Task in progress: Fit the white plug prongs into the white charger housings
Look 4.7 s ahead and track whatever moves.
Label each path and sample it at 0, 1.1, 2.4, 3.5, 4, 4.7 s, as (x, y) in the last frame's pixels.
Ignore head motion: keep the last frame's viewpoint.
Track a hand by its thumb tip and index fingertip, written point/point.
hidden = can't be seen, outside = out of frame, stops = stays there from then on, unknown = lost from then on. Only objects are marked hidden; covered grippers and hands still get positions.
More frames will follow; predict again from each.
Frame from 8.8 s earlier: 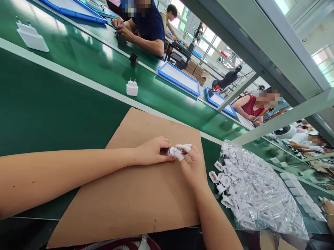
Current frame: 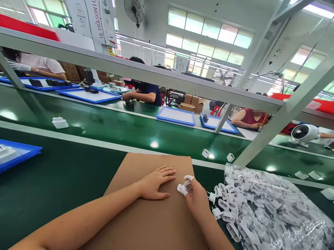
white charger housing: (206, 153) (193, 151) (166, 188) (158, 143) (152, 144) (152, 144)
white plug prong insert: (182, 188) (184, 188) (169, 186) (158, 140) (151, 140) (151, 140)
white charger housing: (230, 158) (230, 158) (230, 158) (230, 158) (181, 147) (169, 181)
white plug prong insert: hidden hidden hidden (201, 181) (183, 188) (179, 180)
left hand: (168, 197)/(178, 178) (194, 154)/(195, 149) (172, 193)/(170, 192) (164, 145)/(157, 137) (185, 149)/(185, 147) (178, 189)/(177, 185)
right hand: (185, 191)/(183, 182) (181, 186)/(183, 185) (176, 188)/(169, 187) (203, 187)/(197, 179) (185, 187)/(183, 187) (180, 181)/(179, 177)

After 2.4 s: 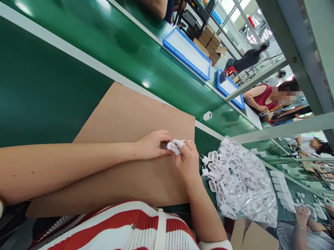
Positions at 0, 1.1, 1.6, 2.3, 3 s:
white charger housing: (170, 147) (166, 86) (155, 84) stops
white plug prong insert: (174, 145) (166, 82) (156, 77) stops
white charger housing: (207, 116) (207, 116) (204, 107) (183, 146) (179, 144)
white plug prong insert: hidden (204, 148) (185, 149) (185, 143) (181, 144)
left hand: (175, 152)/(171, 149) (172, 93)/(165, 77) (195, 109)/(195, 106) (182, 150)/(180, 145) (181, 151)/(179, 146)
right hand: (181, 149)/(173, 146) (205, 154)/(200, 145) (187, 149)/(185, 148) (188, 144)/(186, 140) (187, 150)/(183, 142)

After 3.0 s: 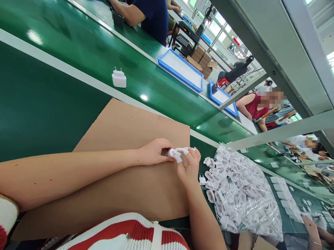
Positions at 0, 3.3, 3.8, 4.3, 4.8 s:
white charger housing: (171, 153) hidden hidden (137, 70) (137, 70)
white plug prong insert: (175, 152) hidden hidden (136, 60) (136, 60)
white charger housing: hidden (283, 155) (283, 155) (283, 155) (230, 141)
white plug prong insert: hidden (192, 157) (191, 155) (193, 155) (200, 153)
right hand: (181, 158)/(177, 151) (199, 155)/(189, 147) (190, 153)/(191, 148) (192, 155)/(196, 147) (203, 152)/(200, 147)

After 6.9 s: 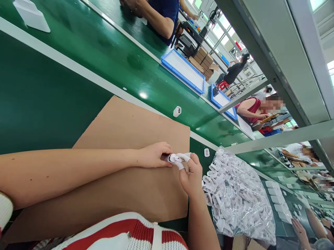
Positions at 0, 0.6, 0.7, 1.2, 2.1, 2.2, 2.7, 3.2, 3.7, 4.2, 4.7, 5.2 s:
white charger housing: (171, 158) (172, 160) (171, 160) (171, 159) (185, 132) (182, 114) (116, 64) stops
white plug prong insert: (175, 158) (175, 160) (175, 159) (174, 159) (190, 131) (186, 113) (116, 55) stops
white charger housing: (177, 111) (177, 111) (177, 111) (177, 111) (177, 111) (177, 111) (140, 80) (180, 163) (168, 160) (165, 162) (174, 168) (155, 94)
white plug prong insert: (207, 152) (207, 152) (207, 152) (207, 152) (211, 152) (208, 153) (199, 153) (185, 160) (172, 157) (170, 158) (176, 161) (157, 92)
left hand: (174, 166)/(173, 162) (175, 166)/(172, 163) (174, 167)/(171, 164) (174, 166)/(171, 163) (178, 131)/(179, 127) (176, 116)/(177, 112) (146, 85)/(131, 75) (170, 153)/(175, 148) (172, 163)/(167, 161) (172, 164)/(166, 162) (172, 161)/(173, 154) (155, 99)/(151, 92)
right hand: (183, 165)/(177, 154) (184, 168)/(177, 167) (183, 168)/(177, 168) (183, 168)/(179, 167) (203, 158)/(203, 151) (205, 160)/(204, 153) (197, 154)/(200, 151) (186, 161)/(185, 155) (176, 160)/(170, 151) (176, 163)/(170, 162) (180, 161)/(187, 147) (200, 180)/(201, 170)

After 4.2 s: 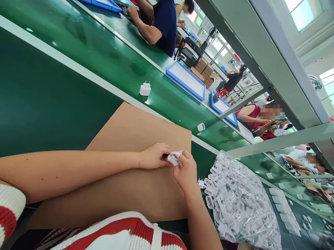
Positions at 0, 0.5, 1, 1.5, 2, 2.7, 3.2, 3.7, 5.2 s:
white charger housing: (171, 158) (178, 162) (162, 100) (161, 100) (161, 100) (161, 100) (161, 100) (161, 100) hidden
white plug prong insert: (174, 157) (182, 161) (164, 98) (164, 96) (164, 96) (164, 96) (164, 96) (164, 96) hidden
white charger housing: (201, 127) (201, 127) (201, 127) (196, 119) (187, 157) (172, 155) (169, 154) (167, 155) hidden
white plug prong insert: (201, 183) (201, 183) (202, 179) (196, 171) (190, 161) (177, 156) (172, 154) (172, 155) hidden
white plug prong insert: hidden hidden hidden hidden hidden (205, 169) (205, 169) (205, 169) (195, 164)
left hand: (175, 164)/(170, 163) (176, 161)/(176, 155) (161, 105)/(157, 99) (190, 121)/(189, 112) (179, 161)/(184, 151) (172, 162)/(174, 157) (172, 162)/(171, 159) (171, 162)/(170, 159) unknown
right hand: (179, 164)/(173, 162) (182, 162)/(189, 149) (202, 182)/(203, 173) (194, 170)/(198, 163) (195, 159)/(193, 154) (178, 161)/(179, 156) (177, 158)/(175, 153) (177, 158)/(172, 152) (190, 165)/(193, 156)

